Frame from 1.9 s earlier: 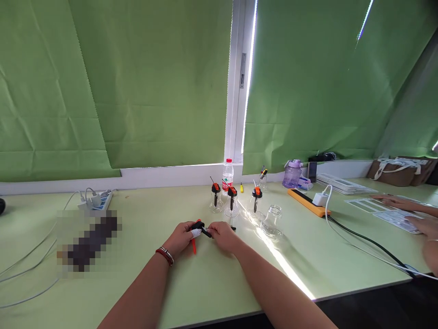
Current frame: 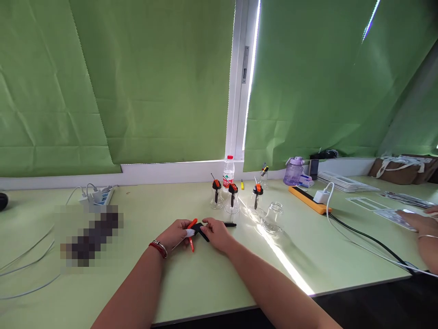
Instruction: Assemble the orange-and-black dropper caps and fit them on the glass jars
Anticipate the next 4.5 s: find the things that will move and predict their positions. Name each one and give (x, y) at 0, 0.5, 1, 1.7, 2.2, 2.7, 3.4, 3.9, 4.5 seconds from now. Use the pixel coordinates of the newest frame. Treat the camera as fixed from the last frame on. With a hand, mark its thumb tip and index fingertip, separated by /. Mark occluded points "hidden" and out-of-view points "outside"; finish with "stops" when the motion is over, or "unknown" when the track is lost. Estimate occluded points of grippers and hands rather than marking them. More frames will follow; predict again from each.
black pump cap with metal spout: (198, 228) (218, 203) (205, 213) (166, 218) stops
orange trigger lever: (190, 236) (183, 228) (189, 234) (187, 228) (187, 228) (187, 228) (187, 228) hidden hidden
black pump cap with metal spout: (258, 190) (258, 190) (258, 190) (258, 182) (259, 175) (209, 235) (203, 229) (187, 230) (189, 231)
orange trigger lever: (259, 188) (259, 188) (259, 188) (259, 180) (260, 173) (209, 231) (207, 225) (202, 230) (203, 232)
clear glass jar: (257, 206) (257, 206) (257, 206) (256, 205) (256, 195) (209, 261) (203, 259) (192, 264) (191, 266)
black plastic pump tube: (256, 203) (256, 203) (256, 203) (256, 205) (239, 224) (209, 258) (202, 254) (191, 259) (190, 261)
left hand: (196, 233)/(198, 231) (188, 222)/(185, 228) (196, 218)/(195, 214) (165, 228)/(164, 226) (180, 222)/(178, 222) unknown
right hand: (202, 228)/(201, 222) (221, 212)/(217, 211) (214, 216)/(208, 217) (256, 193)/(256, 187) (255, 179)/(258, 170) (202, 242)/(208, 227) (223, 199)/(226, 211) (213, 212)/(215, 216) (212, 216)/(215, 220)

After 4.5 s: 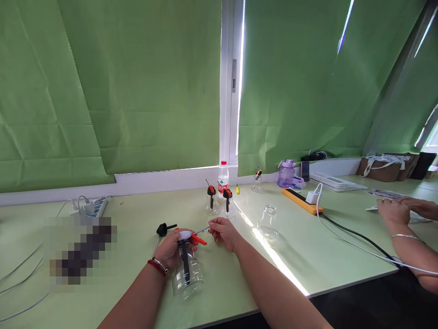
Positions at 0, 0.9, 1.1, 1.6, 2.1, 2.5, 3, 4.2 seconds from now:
black pump cap with metal spout: (184, 239) (181, 235) (177, 233) (173, 229) (184, 235) (183, 235) (183, 237) (185, 239)
orange trigger lever: (198, 239) (194, 234) (190, 227) (184, 217) (188, 217) (187, 217) (189, 218) (192, 220)
clear glass jar: (187, 275) (187, 267) (190, 257) (196, 242) (209, 232) (209, 231) (209, 234) (207, 238)
black plastic pump tube: (186, 270) (186, 264) (187, 255) (192, 240) (203, 233) (204, 232) (203, 235) (206, 238)
left hand: (192, 234)/(196, 234) (187, 230)/(189, 228) (182, 227)/(183, 224) (178, 218)/(178, 218) (189, 222)/(187, 234) (187, 222)/(185, 233) (188, 222)/(185, 234) (191, 223)/(187, 236)
right hand: (208, 223)/(211, 227) (211, 229)/(211, 230) (211, 237)/(208, 240) (210, 221)/(207, 233) (212, 229)/(212, 221) (215, 222)/(211, 215) (212, 228)/(210, 220) (215, 252)/(208, 221)

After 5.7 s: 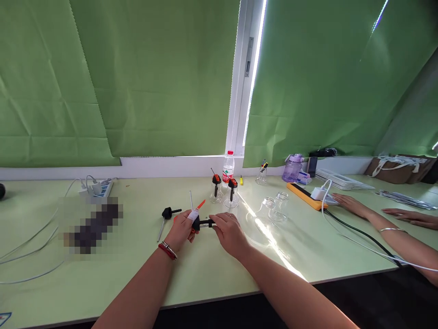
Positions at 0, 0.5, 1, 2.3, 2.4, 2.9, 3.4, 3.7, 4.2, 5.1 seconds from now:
orange trigger lever: (200, 206) (202, 238) (202, 242) (207, 243) (207, 243) (205, 241) stops
left hand: (197, 209)/(199, 221) (206, 219)/(201, 214) (204, 230)/(201, 231) (206, 229)/(201, 232) (206, 229)/(201, 232) (204, 227)/(199, 231) stops
right hand: (216, 225)/(208, 217) (215, 217)/(214, 224) (214, 226)/(212, 221) (213, 226)/(212, 222) (213, 226)/(212, 222) (210, 225)/(210, 220) stops

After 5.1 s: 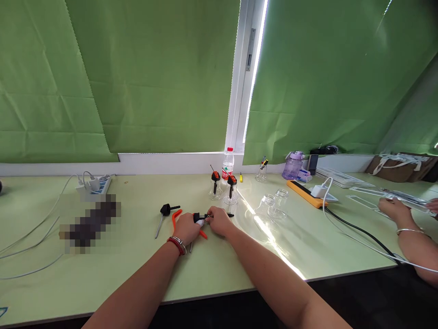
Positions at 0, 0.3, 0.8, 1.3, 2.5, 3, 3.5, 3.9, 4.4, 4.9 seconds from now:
black plastic pump tube: (207, 216) (208, 215) (208, 215) (207, 215) (207, 216) (206, 216) (208, 215) (222, 215) stops
right hand: (208, 220)/(208, 216) (208, 220)/(208, 215) (208, 220)/(208, 213) (207, 220)/(207, 214) (207, 220)/(208, 216) (208, 220)/(208, 215) (209, 220)/(209, 215) (227, 219)/(225, 217) (231, 212)/(231, 213) (232, 213)/(233, 214)

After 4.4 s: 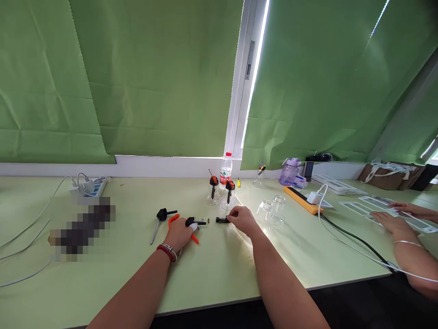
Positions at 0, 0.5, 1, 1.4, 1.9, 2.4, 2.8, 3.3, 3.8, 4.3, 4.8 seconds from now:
black pump cap with metal spout: (190, 221) (190, 222) (190, 220) (188, 217) (187, 217) (177, 210) (172, 208) (171, 207) (176, 210) (184, 212) (192, 224)
orange trigger lever: (194, 239) (194, 239) (194, 237) (193, 234) (193, 233) (187, 225) (183, 221) (181, 220) (183, 228) (183, 230) (182, 245)
left hand: (195, 224)/(191, 229) (195, 224)/(191, 229) (195, 222)/(191, 228) (193, 219)/(189, 224) (193, 219)/(189, 225) (184, 211)/(181, 213) (178, 207)/(179, 213) (178, 207)/(178, 212) (182, 213)/(180, 211) (188, 217)/(189, 214) (192, 233)/(199, 229)
right hand: (229, 218)/(229, 218) (230, 218)/(230, 219) (227, 219)/(227, 217) (223, 229)/(222, 223) (220, 230)/(220, 212) (219, 229)/(216, 213) (193, 238)/(192, 227) (187, 234)/(186, 221) (183, 234)/(189, 221) (201, 214)/(197, 212) (196, 227)/(203, 234)

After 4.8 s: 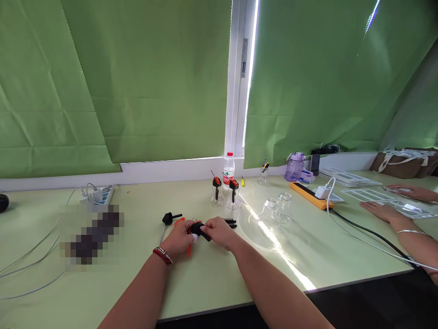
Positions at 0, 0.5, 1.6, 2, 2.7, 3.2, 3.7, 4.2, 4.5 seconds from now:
black pump cap with metal spout: (196, 228) (201, 255) (217, 203) (204, 212) (152, 220) stops
orange trigger lever: (189, 249) (185, 266) (184, 226) (189, 220) (185, 231) (185, 231) (185, 231) hidden hidden
glass jar with orange-and-black cap: (233, 194) (233, 194) (233, 194) (233, 194) (237, 196) (239, 194) (237, 192) (201, 239) (190, 251)
left hand: (197, 236)/(204, 232) (195, 262)/(207, 257) (187, 221)/(187, 222) (194, 221)/(195, 213) (153, 230)/(151, 228) (156, 226)/(152, 221) (178, 212)/(177, 205) (200, 225)/(204, 212) (193, 225)/(203, 219)
right hand: (201, 229)/(208, 237) (204, 223)/(208, 227) (220, 206)/(219, 207) (209, 215)/(207, 216) (234, 191)/(233, 183) (238, 190)/(242, 182) (236, 189)/(239, 177) (195, 231)/(197, 223) (213, 208)/(217, 223)

